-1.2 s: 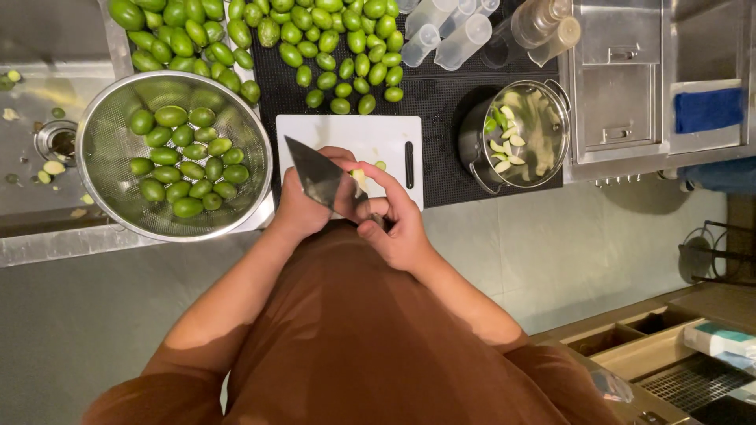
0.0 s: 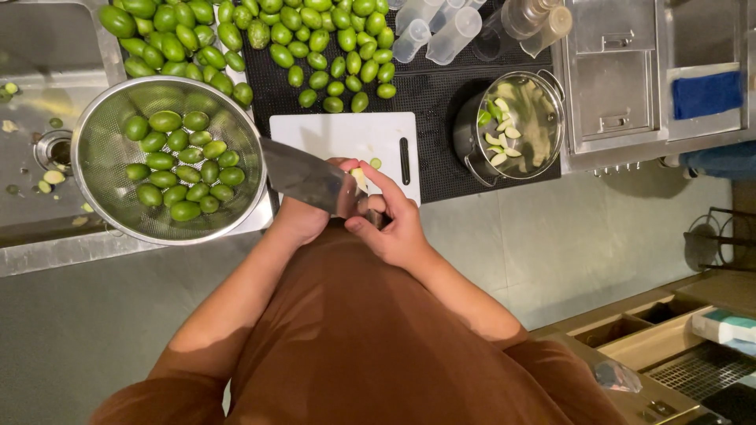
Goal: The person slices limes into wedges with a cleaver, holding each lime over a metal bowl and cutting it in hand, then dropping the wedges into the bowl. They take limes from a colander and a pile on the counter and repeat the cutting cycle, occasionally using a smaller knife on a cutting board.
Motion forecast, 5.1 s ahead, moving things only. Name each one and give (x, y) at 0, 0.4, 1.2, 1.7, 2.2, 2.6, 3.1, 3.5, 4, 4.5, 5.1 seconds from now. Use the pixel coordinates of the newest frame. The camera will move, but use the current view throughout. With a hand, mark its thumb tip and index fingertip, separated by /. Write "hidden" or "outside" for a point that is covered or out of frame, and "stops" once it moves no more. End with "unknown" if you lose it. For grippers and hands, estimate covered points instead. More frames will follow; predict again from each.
steel cleaver: (317, 184) (323, 172) (324, 213) (331, 212) (373, 151) (409, 126) (379, 138) (365, 156) (339, 208) (327, 216) (337, 195)
pale peeled lime piece: (358, 178) (356, 169) (355, 186) (361, 184) (360, 179) (326, 159) (325, 174) (351, 174) (359, 181) (356, 190) (360, 182)
left hand: (350, 180)/(353, 165) (350, 189)/(351, 167) (350, 202)/(356, 170) (358, 192)/(358, 166) (358, 190)/(357, 158) (315, 161)/(328, 143) (326, 176)/(327, 161) (347, 182)/(353, 154) (356, 204)/(364, 165) (360, 210)/(365, 178) (359, 192)/(362, 175)
right hand: (347, 222)/(363, 163) (354, 217)/(367, 161) (359, 253)/(369, 169) (371, 254)/(371, 178) (396, 224)/(369, 175) (418, 169)/(393, 157) (395, 163)/(379, 166) (399, 201)/(376, 169) (379, 241)/(378, 178) (365, 254)/(368, 186) (368, 241)/(370, 184)

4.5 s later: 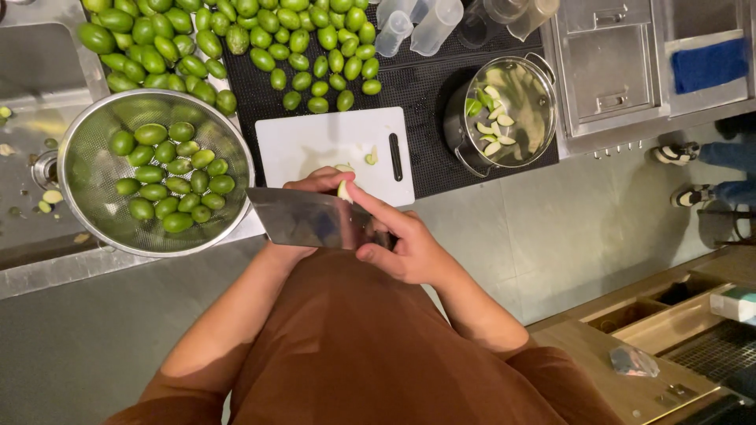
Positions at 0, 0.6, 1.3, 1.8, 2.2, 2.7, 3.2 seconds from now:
steel cleaver: (314, 220) (323, 198) (375, 133) (323, 161) (311, 173) (300, 168) (339, 152)
pale peeled lime piece: (344, 191) (349, 183) (312, 174) (312, 185) (313, 186) (312, 183) hidden
left hand: (349, 212)/(352, 179) (348, 193)/(350, 176) (316, 180)/(311, 166) (309, 181)/(306, 179) (309, 182)/(305, 179) (309, 183)/(307, 184) (325, 187)/(306, 161)
right hand: (355, 255)/(355, 187) (356, 243)/(356, 185) (389, 155)/(382, 177) (348, 191)/(344, 187) (335, 207)/(339, 200) (332, 203)/(334, 195) (352, 190)/(354, 183)

